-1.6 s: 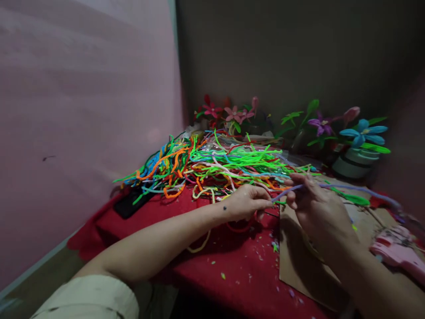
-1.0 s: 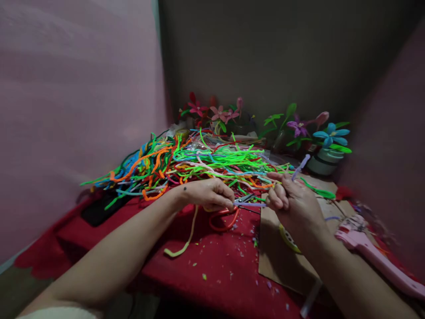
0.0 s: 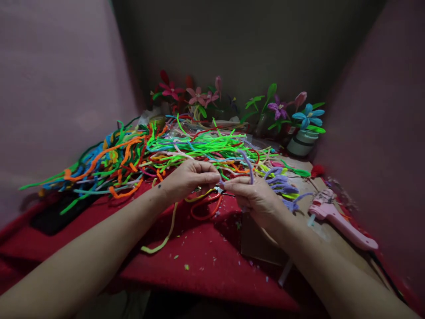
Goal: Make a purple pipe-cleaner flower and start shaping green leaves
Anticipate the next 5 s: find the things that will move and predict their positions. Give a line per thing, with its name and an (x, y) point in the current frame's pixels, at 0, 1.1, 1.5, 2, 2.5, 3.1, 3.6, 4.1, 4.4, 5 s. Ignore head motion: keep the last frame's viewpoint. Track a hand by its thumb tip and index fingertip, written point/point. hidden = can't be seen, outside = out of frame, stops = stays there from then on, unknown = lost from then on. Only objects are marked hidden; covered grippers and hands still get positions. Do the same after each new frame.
purple pipe cleaner: (244, 184) (259, 189) (264, 180) (263, 182) (247, 201) (250, 200) (266, 177) (268, 175) stops
red and yellow handled scissors: (210, 198) (211, 190) (202, 171) (215, 170) (201, 160) (200, 160) (210, 166) (213, 169) (214, 171) (216, 172)
left hand: (221, 177)/(218, 185) (206, 196)/(209, 187) (208, 180)/(209, 177) (209, 177)/(218, 162) (221, 171)/(213, 154) (220, 170)/(214, 160) (203, 176)/(211, 164) unknown
right hand: (224, 186)/(224, 189) (248, 166)/(248, 169) (248, 166)/(249, 165) (248, 165)/(246, 166) (229, 185)/(231, 188) (230, 185)/(236, 190) (242, 172)/(246, 176) (246, 172)/(248, 175) stops

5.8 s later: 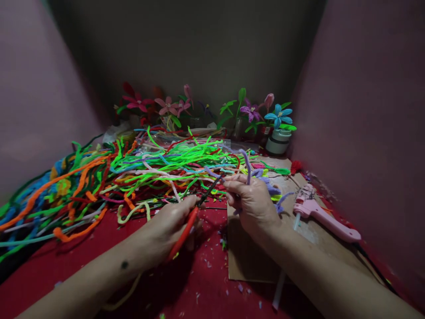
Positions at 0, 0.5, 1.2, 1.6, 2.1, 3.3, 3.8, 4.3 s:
purple pipe cleaner: (248, 182) (214, 201) (213, 197) (205, 223) (200, 235) (236, 243) (248, 250) (249, 246)
red and yellow handled scissors: (197, 208) (177, 189) (181, 187) (178, 187) (160, 175) (191, 192) stops
left hand: (198, 212)/(200, 207) (199, 196)/(197, 190) (198, 203)/(196, 188) (194, 200)/(192, 190) (178, 183)/(174, 167) (182, 202)/(194, 184) (177, 203)/(193, 186) (174, 197)/(187, 185)
right hand: (224, 184)/(226, 185) (209, 206)/(202, 206) (202, 207)/(202, 210) (203, 215)/(192, 214) (205, 232)/(201, 250) (217, 190)/(217, 192) (218, 190)/(217, 189) (219, 189)/(220, 188)

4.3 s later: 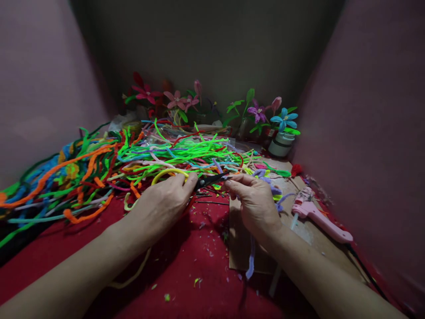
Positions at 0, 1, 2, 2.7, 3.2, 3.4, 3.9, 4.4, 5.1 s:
purple pipe cleaner: (252, 237) (253, 241) (237, 244) (224, 235) (229, 217) (232, 220) (233, 214) (234, 215) (238, 214)
red and yellow handled scissors: (197, 183) (179, 176) (173, 172) (168, 171) (170, 169) (173, 168) (199, 187) stops
left hand: (182, 188)/(194, 178) (199, 184)/(194, 174) (200, 186)/(193, 164) (192, 181)/(187, 160) (193, 182)/(189, 161) (196, 184)/(191, 163) (189, 196)/(199, 179) (187, 194)/(198, 177) (185, 196)/(197, 180)
right hand: (226, 184)/(227, 183) (222, 183)/(222, 183) (206, 199)/(205, 204) (207, 198)/(209, 199) (211, 195)/(215, 197) (213, 193)/(218, 195) (226, 178)/(226, 179) (229, 179)/(229, 180) (228, 179)/(229, 182)

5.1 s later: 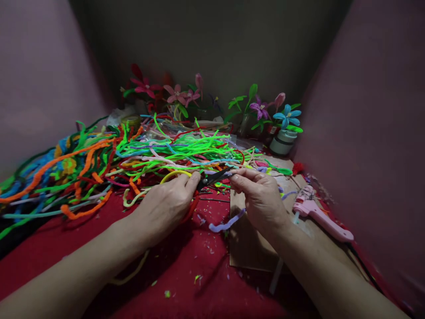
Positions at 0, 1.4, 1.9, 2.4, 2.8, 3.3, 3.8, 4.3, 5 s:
purple pipe cleaner: (240, 213) (248, 209) (247, 219) (233, 253) (227, 250) (224, 250) (222, 259) (197, 206) (170, 173)
red and yellow handled scissors: (199, 183) (193, 179) (188, 194) (180, 218) stops
right hand: (231, 177)/(231, 180) (241, 166)/(240, 168) (235, 170)/(236, 174) (200, 201)/(201, 207) (198, 203)/(194, 206) (206, 199)/(199, 205) (202, 207)/(197, 215) (199, 212)/(193, 220) (203, 205)/(195, 212)

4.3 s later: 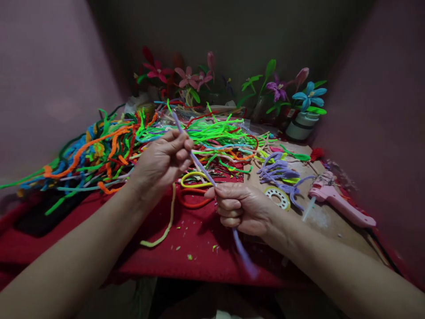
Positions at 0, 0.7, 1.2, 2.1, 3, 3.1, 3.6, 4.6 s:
purple pipe cleaner: (214, 184) (187, 154) (200, 140) (221, 170) (209, 160) (209, 161) (207, 158) (214, 166)
left hand: (189, 137)/(185, 138) (159, 119)/(159, 119) (176, 129)/(174, 126) (220, 163)/(220, 164) (221, 164)/(220, 168) (221, 164)/(221, 168) (218, 160)/(220, 163) (223, 167)/(218, 181)
right hand: (215, 190)/(210, 196) (218, 184)/(211, 190) (231, 164)/(222, 160) (219, 175)/(216, 186) (220, 179)/(212, 181) (221, 179)/(213, 179) (221, 178)/(224, 178) (217, 185)/(227, 187)

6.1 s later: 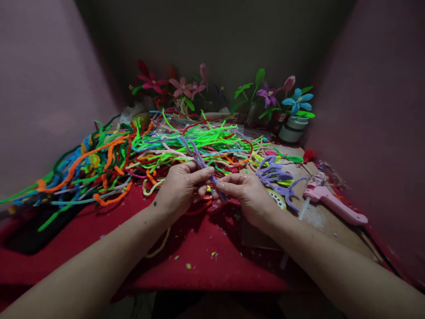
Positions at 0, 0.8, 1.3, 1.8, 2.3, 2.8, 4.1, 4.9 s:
purple pipe cleaner: (209, 175) (218, 175) (217, 181) (220, 179) (220, 174) (215, 174) (213, 191) (219, 187)
left hand: (217, 170)/(211, 175) (221, 179)/(221, 180) (216, 187)/(214, 189) (217, 179)/(215, 182) (220, 181)/(217, 190) (214, 174)/(210, 182) (217, 186)/(210, 196) (219, 177)/(218, 181)
right hand: (215, 184)/(218, 191) (220, 180)/(221, 186) (219, 187)/(222, 196) (229, 181)/(225, 187) (222, 188)/(220, 195) (218, 182)/(221, 193) (216, 198)/(218, 210) (213, 192)/(212, 200)

